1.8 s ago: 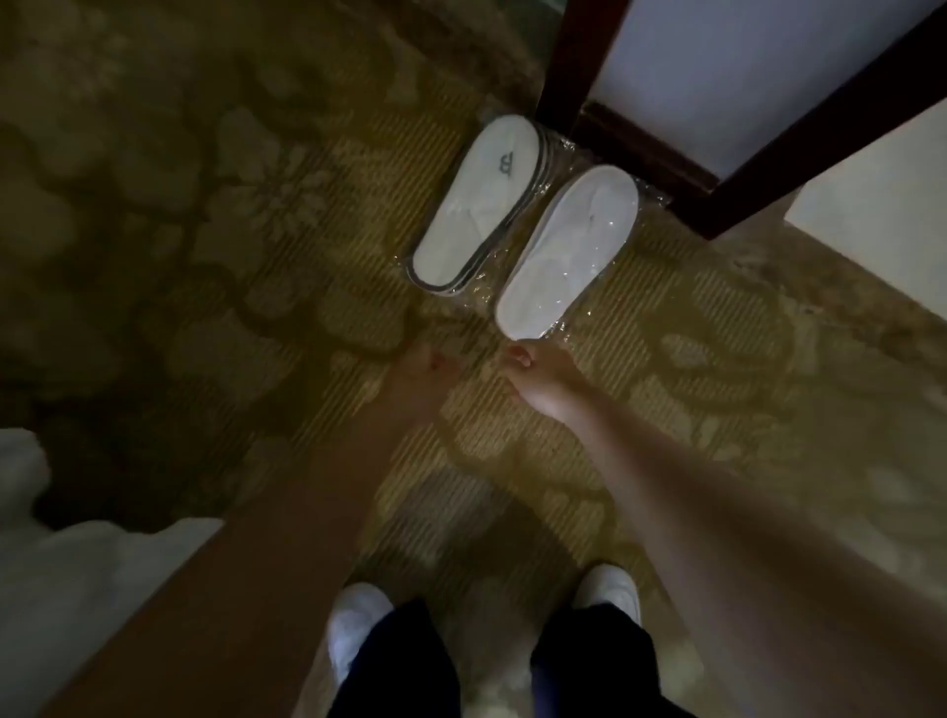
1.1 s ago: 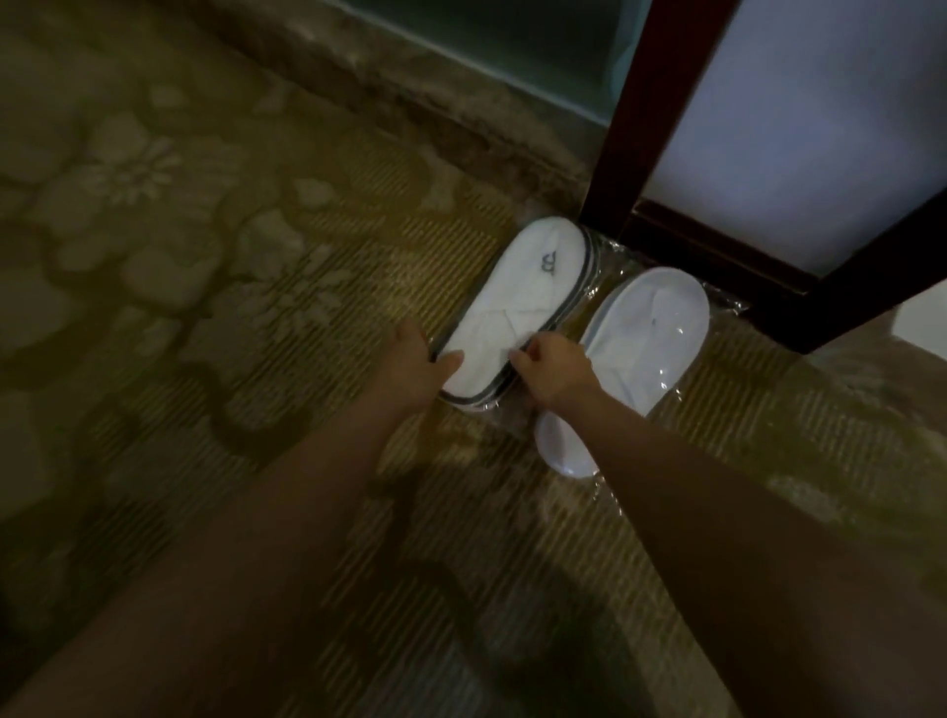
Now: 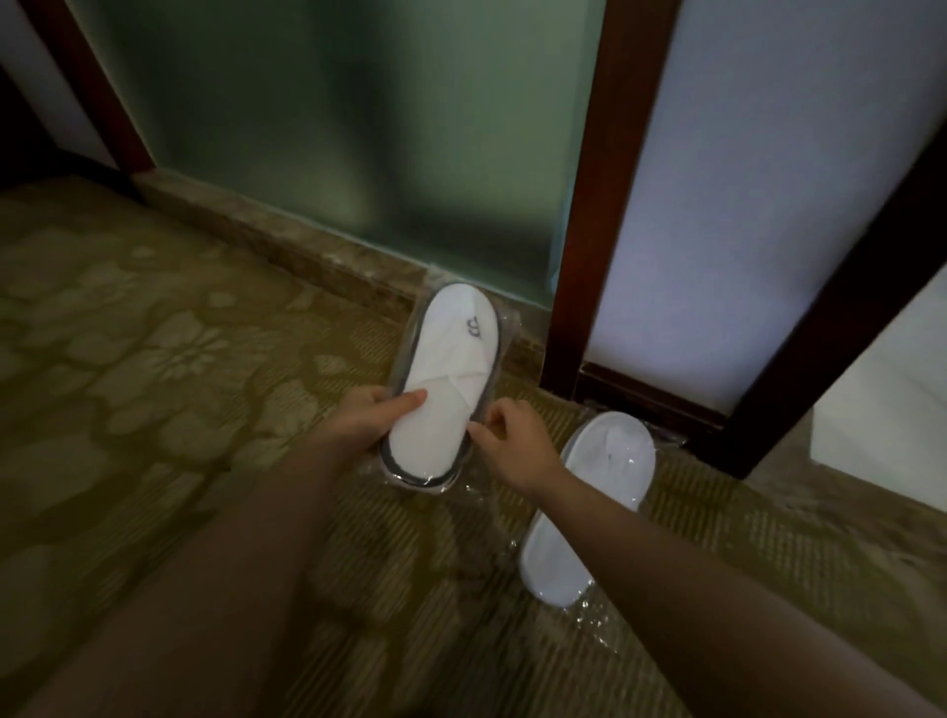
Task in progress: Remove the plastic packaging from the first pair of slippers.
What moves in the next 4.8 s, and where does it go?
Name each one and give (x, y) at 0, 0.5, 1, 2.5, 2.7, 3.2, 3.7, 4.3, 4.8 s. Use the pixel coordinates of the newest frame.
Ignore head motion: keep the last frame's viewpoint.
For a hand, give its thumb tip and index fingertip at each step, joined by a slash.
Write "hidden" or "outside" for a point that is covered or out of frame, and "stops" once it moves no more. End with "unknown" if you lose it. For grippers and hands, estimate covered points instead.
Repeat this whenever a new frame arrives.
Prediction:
white slipper with dark trim: (442, 383) (437, 389) (390, 436) (350, 469) (346, 468) (354, 482) (354, 472) (353, 460) (328, 474)
white slipper with dark trim: hidden (473, 417) (446, 448) hidden hidden hidden hidden hidden hidden
clear plastic bag: (445, 385) (444, 389) (398, 428) (374, 454) (373, 441) (368, 474) (367, 468) (364, 452) (344, 466)
left hand: (424, 395)/(419, 406) (413, 415)/(421, 428) (371, 332)/(393, 358) (387, 384)/(372, 393) (347, 363)/(359, 395) (395, 394)/(384, 420) (393, 384)/(389, 409) (382, 368)/(376, 383) (362, 383)/(352, 406)
right hand: (467, 422)/(480, 433) (471, 367)/(495, 344) (424, 416)/(442, 377) (535, 342)/(523, 351) (543, 348)/(529, 354) (481, 385)/(470, 370) (475, 382)/(472, 393) (502, 345)/(489, 359) (461, 419)/(452, 414)

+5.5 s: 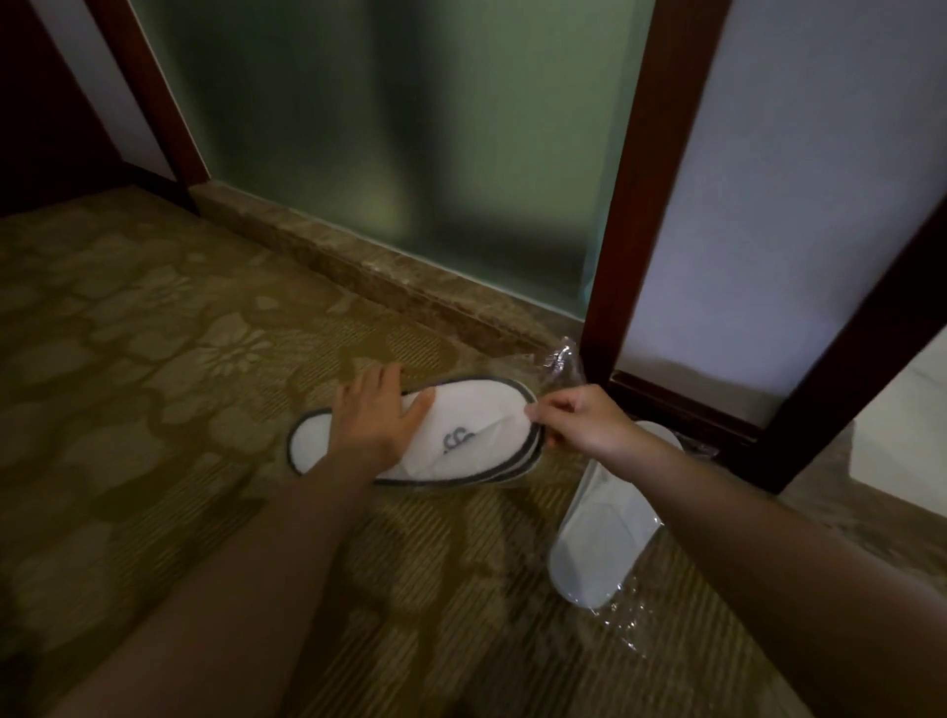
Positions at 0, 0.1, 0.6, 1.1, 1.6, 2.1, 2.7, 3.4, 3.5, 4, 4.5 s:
white slipper with dark trim: (414, 434) (432, 410) (432, 378) (463, 379) (554, 398) (605, 369) (584, 386) (584, 388) (590, 383) (592, 377) (552, 392)
white slipper with dark trim: hidden hidden (443, 431) (468, 424) (554, 437) (591, 401) (574, 419) (575, 423) (580, 417) (580, 412) (553, 433)
clear plastic bag: (426, 429) (444, 409) (438, 385) (413, 376) (365, 383) (377, 411) (478, 466) (480, 462) (475, 461) stops
left hand: (426, 387)/(398, 365) (415, 380)/(368, 354) (381, 363)/(379, 377) (349, 366)/(345, 379) (322, 380)/(327, 386) (357, 420)/(371, 443) (462, 473)/(452, 491) (476, 499)/(484, 452) (483, 493)/(490, 458) (505, 478)/(488, 471) (511, 411)/(496, 403)
right hand: (523, 407)/(520, 423) (541, 395)/(537, 412) (551, 402)/(539, 422) (562, 388)/(555, 406) (651, 392)/(652, 401) (664, 406)/(688, 419) (644, 414)/(667, 419) (644, 422)/(661, 426) (646, 421)/(661, 425) (649, 417)/(660, 422) (636, 397)/(643, 398)

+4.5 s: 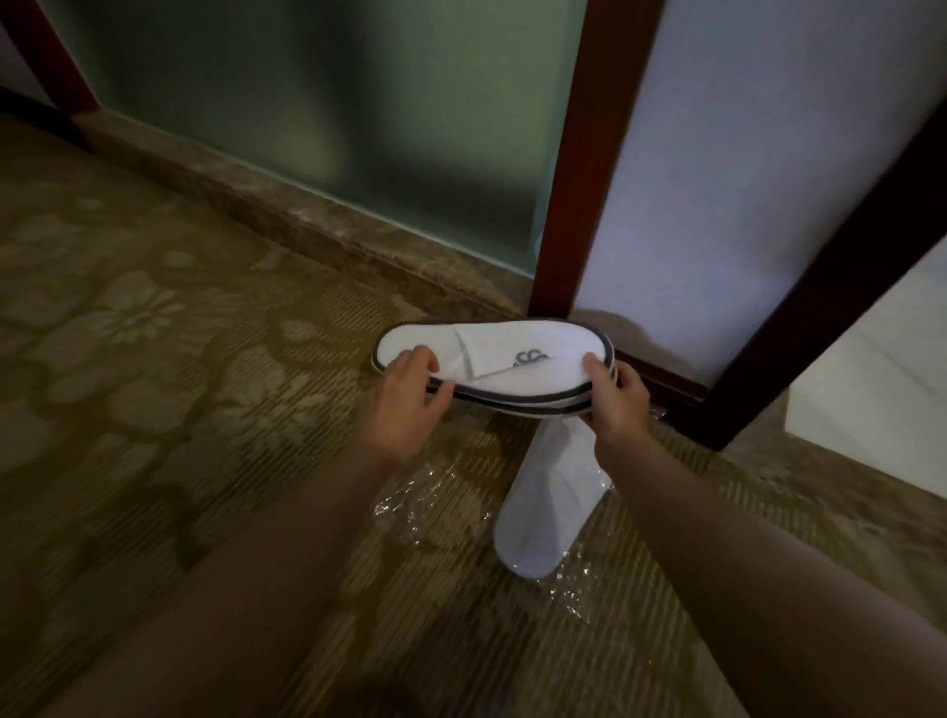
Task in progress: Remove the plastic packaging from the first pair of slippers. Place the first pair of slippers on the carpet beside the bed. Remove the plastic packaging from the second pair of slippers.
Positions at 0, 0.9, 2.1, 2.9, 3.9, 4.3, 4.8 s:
white slipper with dark trim: (493, 358) (429, 430) (236, 613) outside (193, 677) stops
white slipper with dark trim: (496, 403) hidden (170, 532) (107, 626) (132, 594) stops
left hand: (451, 378)/(436, 370) (434, 360)/(431, 373) (123, 469)/(131, 492) (118, 591)/(70, 579) (201, 554)/(196, 554) (386, 462)/(380, 455) (563, 448)/(543, 448)
right hand: (585, 360)/(593, 361) (472, 329)/(486, 331) (331, 494)/(329, 488) (261, 624)/(279, 621) (321, 553)/(333, 573) (426, 468)/(423, 482) (588, 452)/(589, 457)

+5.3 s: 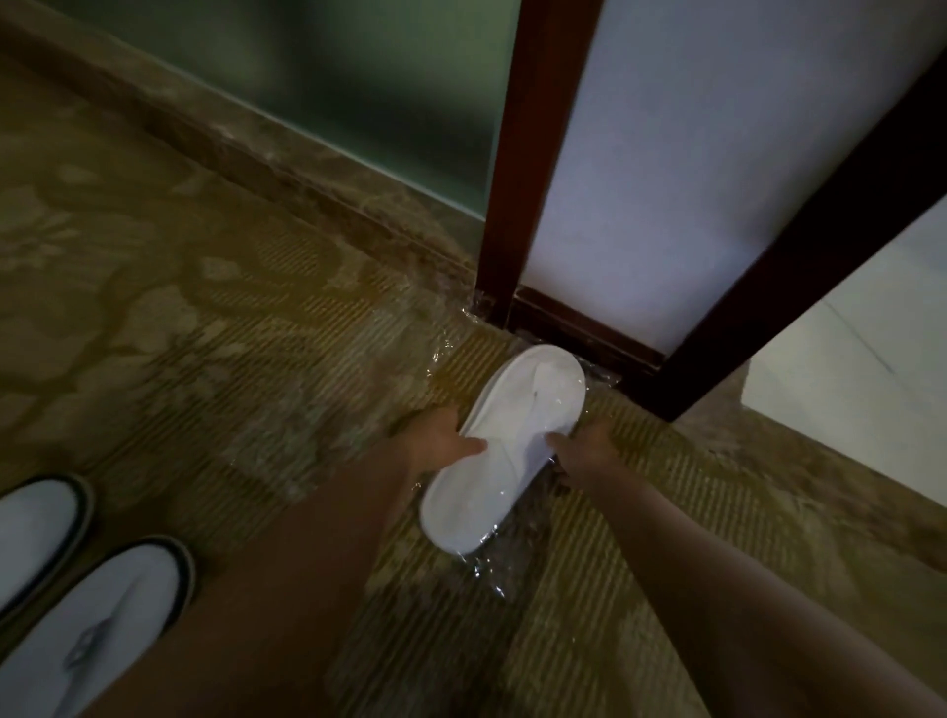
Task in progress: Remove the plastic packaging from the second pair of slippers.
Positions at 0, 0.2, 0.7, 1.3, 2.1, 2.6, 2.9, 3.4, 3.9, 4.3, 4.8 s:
all-white slipper with folded strap: (505, 449) (511, 457) (456, 411) (168, 418) (153, 438) (170, 444) (166, 447) (147, 463) (128, 461) (136, 458) (159, 454)
clear plastic bag: (509, 456) (514, 462) (460, 421) (172, 430) (158, 431) (195, 433) (178, 441) (186, 437) (159, 447) (160, 450) (171, 449)
left hand: (488, 445)/(459, 431) (517, 440)/(478, 439) (443, 349)/(437, 370) (123, 243)/(176, 299) (180, 303)/(188, 357) (198, 320)/(210, 349) (202, 329)/(215, 351) (191, 327)/(211, 370) (225, 344)/(206, 341) (234, 345)/(210, 317) (237, 336)/(219, 339)
right hand: (544, 437)/(579, 428) (546, 427)/(560, 437) (508, 382)/(521, 374) (258, 322)/(279, 343) (332, 285)/(335, 296) (297, 321)/(333, 280) (298, 361)/(319, 333) (421, 280)/(422, 319) (420, 302)/(425, 284) (337, 336)/(341, 336) (384, 293)/(357, 313)

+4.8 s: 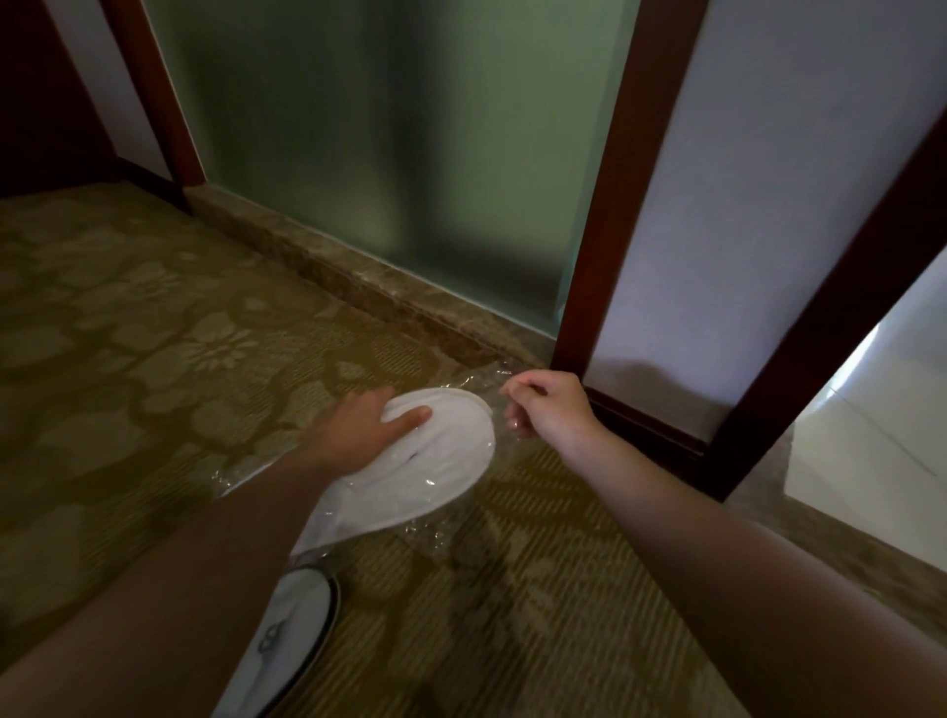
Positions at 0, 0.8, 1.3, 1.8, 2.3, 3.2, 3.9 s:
all-white slipper with folded strap: (370, 478) (380, 471) (452, 411) (469, 394) (470, 398) (502, 397) (515, 408)
clear plastic bag: (385, 472) (392, 468) (462, 411) (472, 398) (465, 404) (490, 401) (481, 419)
left hand: (426, 406)/(401, 410) (421, 416)/(398, 407) (416, 415)/(368, 381) (416, 390)/(402, 408) (372, 387)/(346, 385) (374, 389)/(375, 400) (377, 399)/(374, 430)
right hand: (513, 382)/(499, 393) (472, 440)/(484, 446) (556, 405)/(552, 427) (566, 410)/(556, 425) (576, 411)/(565, 417) (595, 385)/(593, 386) (626, 369)/(619, 371)

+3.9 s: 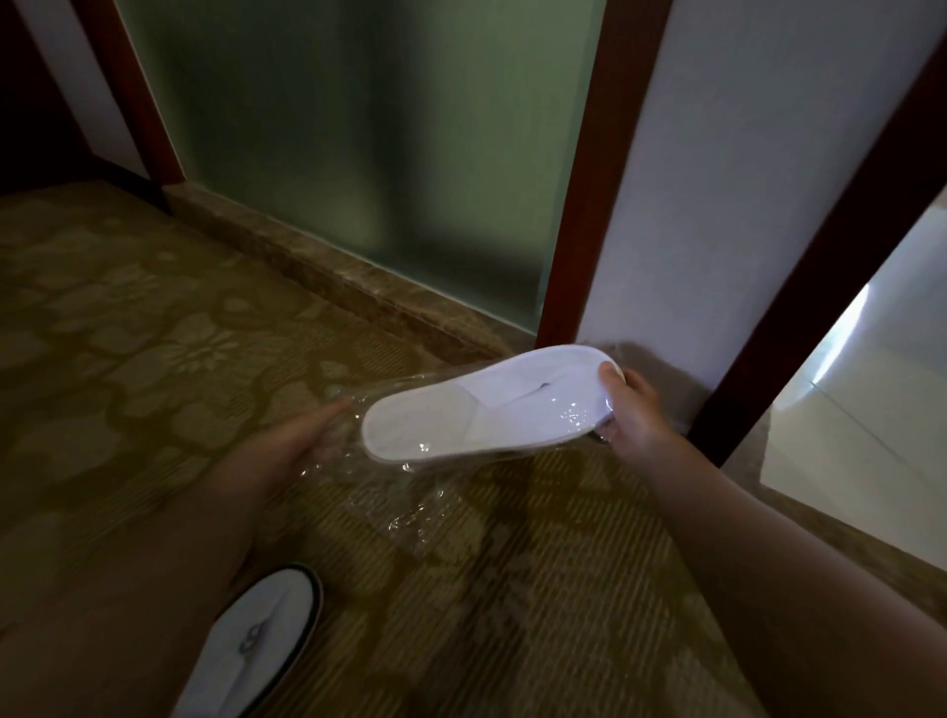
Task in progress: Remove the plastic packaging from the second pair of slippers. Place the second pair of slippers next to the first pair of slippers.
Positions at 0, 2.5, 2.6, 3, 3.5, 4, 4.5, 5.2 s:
all-white slipper with folded strap: (493, 406) (577, 382) (573, 394) (553, 410) (469, 507) (429, 464) (433, 460) (452, 577)
all-white slipper with flower logo: hidden (545, 403) (545, 416) (528, 444) (461, 449) (389, 456) (384, 454) (318, 601)
clear plastic bag: (459, 417) (525, 535) stops
left hand: (354, 399)/(352, 430) (459, 539)/(464, 574) (470, 558)/(474, 583) (480, 500)/(466, 534) (484, 409)/(476, 421) (408, 395)/(405, 413) (370, 394)/(372, 427) (294, 500)/(292, 526)
right hand: (600, 365)/(594, 367) (683, 417)/(680, 433) (678, 412)/(675, 432) (658, 397)/(659, 411) (533, 381)/(526, 388) (457, 401)/(464, 410) (447, 427)/(457, 430) (461, 511)/(473, 517)

